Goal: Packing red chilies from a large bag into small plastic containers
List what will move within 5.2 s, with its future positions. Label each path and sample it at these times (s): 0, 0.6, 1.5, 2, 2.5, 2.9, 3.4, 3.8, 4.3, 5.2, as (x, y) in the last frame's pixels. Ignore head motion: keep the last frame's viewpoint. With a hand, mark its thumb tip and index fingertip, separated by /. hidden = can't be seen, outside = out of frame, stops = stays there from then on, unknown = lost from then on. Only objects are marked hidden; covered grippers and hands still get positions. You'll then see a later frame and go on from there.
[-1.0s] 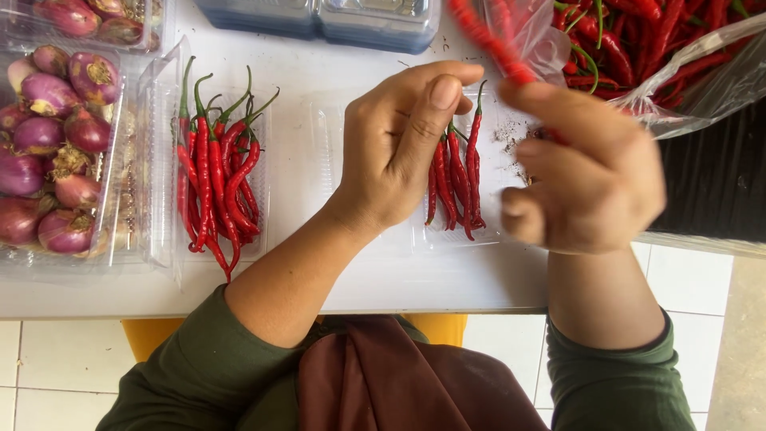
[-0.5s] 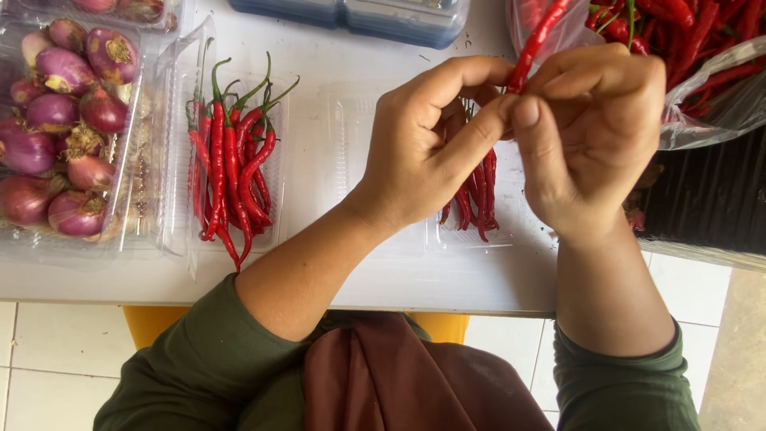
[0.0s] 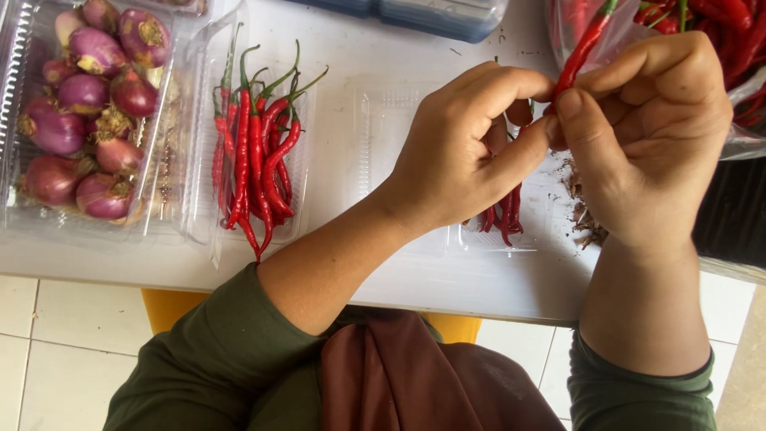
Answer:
red chili pepper: (566, 81) (516, 181) (485, 213) (490, 216) (493, 204) (493, 204) hidden hidden hidden hidden
red chili pepper: hidden hidden hidden hidden hidden hidden hidden hidden outside (528, 125)
left hand: (551, 121)/(549, 106) (519, 98)/(492, 129) (519, 103)/(516, 87) (498, 102)/(513, 74) (484, 119)/(503, 102) (478, 132)/(492, 134) (526, 120)/(518, 124) (528, 118)/(521, 120) (526, 117)/(521, 119) (521, 78)/(496, 31)
right hand: (566, 83)/(606, 82) (525, 142)/(541, 135) (509, 163)/(526, 167) (492, 168)/(510, 164) (521, 152)/(531, 158) (521, 164)/(517, 159) outside (740, 25)/outside outside (530, 149)/(555, 144)

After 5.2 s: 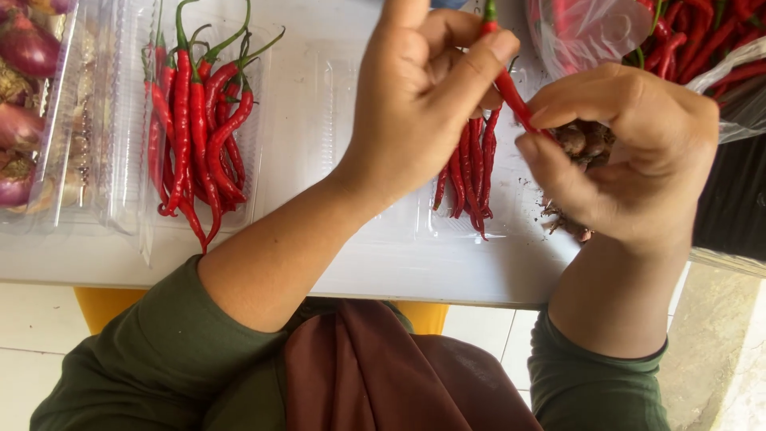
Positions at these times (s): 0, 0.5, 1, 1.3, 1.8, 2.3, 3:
red chili pepper: (515, 101) (535, 142) (503, 152) (493, 157) (486, 172) (495, 161) (495, 161)
left hand: (508, 47)/outside (481, 97)/(495, 79) (461, 131)/(463, 144) (473, 137)/(471, 143) (478, 144)/(471, 136) (492, 132)/(477, 129) (493, 111)/(484, 115)
right hand: (514, 129)/(541, 123) (531, 153)/(549, 144) (499, 160)/(509, 150) (494, 155)/(504, 153) (500, 152)/(505, 153) (765, 11)/outside outside

